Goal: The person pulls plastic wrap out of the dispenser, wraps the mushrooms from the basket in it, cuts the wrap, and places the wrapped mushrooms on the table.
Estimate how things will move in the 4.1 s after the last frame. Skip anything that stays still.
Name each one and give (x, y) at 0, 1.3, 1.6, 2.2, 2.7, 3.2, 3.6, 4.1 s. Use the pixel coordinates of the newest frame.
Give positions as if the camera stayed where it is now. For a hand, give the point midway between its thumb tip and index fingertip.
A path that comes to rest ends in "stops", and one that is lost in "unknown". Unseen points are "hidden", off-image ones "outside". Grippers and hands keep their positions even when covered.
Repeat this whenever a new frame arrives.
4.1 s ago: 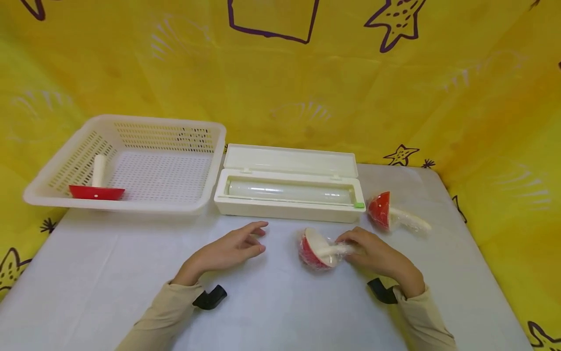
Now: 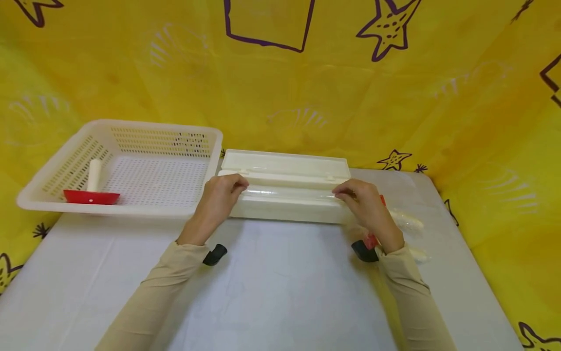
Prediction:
clear plastic wrap sheet: (290, 192) (292, 170) (293, 169) (294, 161) (296, 151) (297, 145) (298, 138) (300, 127)
left hand: (242, 187) (243, 159) (242, 155) (241, 143) (240, 125) (236, 110) (232, 97) (233, 77)
right hand: (333, 196) (339, 164) (340, 161) (344, 151) (352, 135) (361, 118) (369, 104) (374, 85)

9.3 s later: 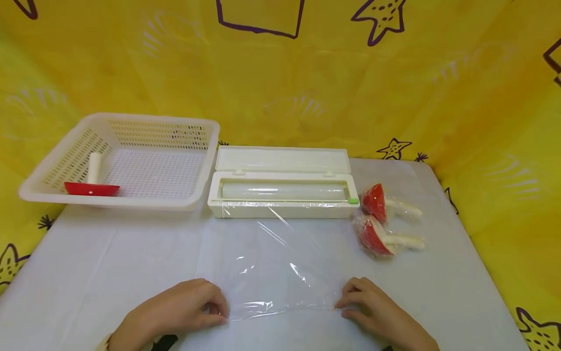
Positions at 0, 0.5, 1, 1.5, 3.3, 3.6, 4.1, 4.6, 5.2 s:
red-capped toy mushroom: (93, 180) (93, 180) (93, 180) (93, 180) (104, 183) (105, 172) (129, 162) (170, 172) (225, 202)
left hand: (220, 325) (185, 259) (144, 213) (120, 194) (97, 186) (99, 179) (121, 178) (159, 194) (215, 223)

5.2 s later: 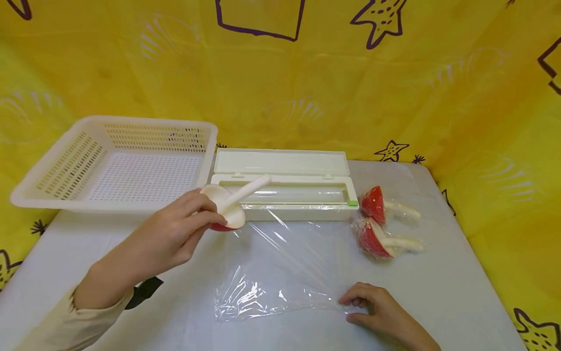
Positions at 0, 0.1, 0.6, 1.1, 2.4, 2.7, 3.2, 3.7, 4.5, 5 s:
red-capped toy mushroom: (226, 205) (234, 210) (264, 238) (274, 245) (271, 240) stops
clear plastic wrap sheet: (280, 269) (280, 269) (280, 269) (280, 269) (285, 264) (285, 264) (282, 261) (284, 249) (284, 227) (281, 231)
left hand: (215, 226) (221, 232) (250, 259) (264, 263) (257, 244) (244, 258) (228, 289) (226, 252) (235, 215) (236, 219)
right hand: (341, 315) (342, 315) (341, 315) (336, 310) (329, 304) (328, 303) (326, 290) (333, 264) (322, 218) (306, 221)

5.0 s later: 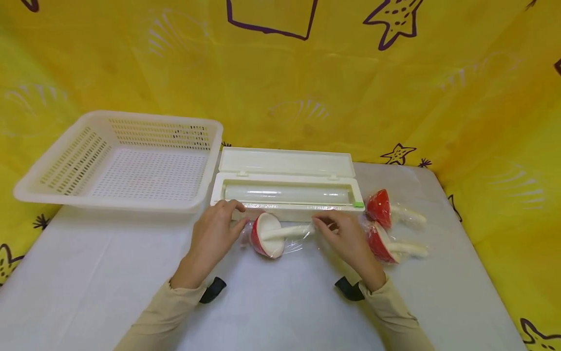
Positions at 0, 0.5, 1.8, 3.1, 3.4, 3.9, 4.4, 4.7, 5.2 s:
red-capped toy mushroom: (273, 235) (274, 235) (289, 226) (288, 224) (289, 222) (291, 218) (289, 221) (291, 220) (289, 215)
clear plastic wrap sheet: (285, 232) (286, 237) (297, 226) (297, 225) (297, 223) (298, 220) (297, 221) (298, 221) (297, 216)
left hand: (240, 219) (248, 226) (274, 231) (265, 213) (259, 214) (274, 224) (271, 224) (274, 224) (278, 219)
right hand: (310, 223) (302, 238) (320, 229) (315, 232) (315, 230) (315, 229) (314, 232) (313, 230) (314, 224)

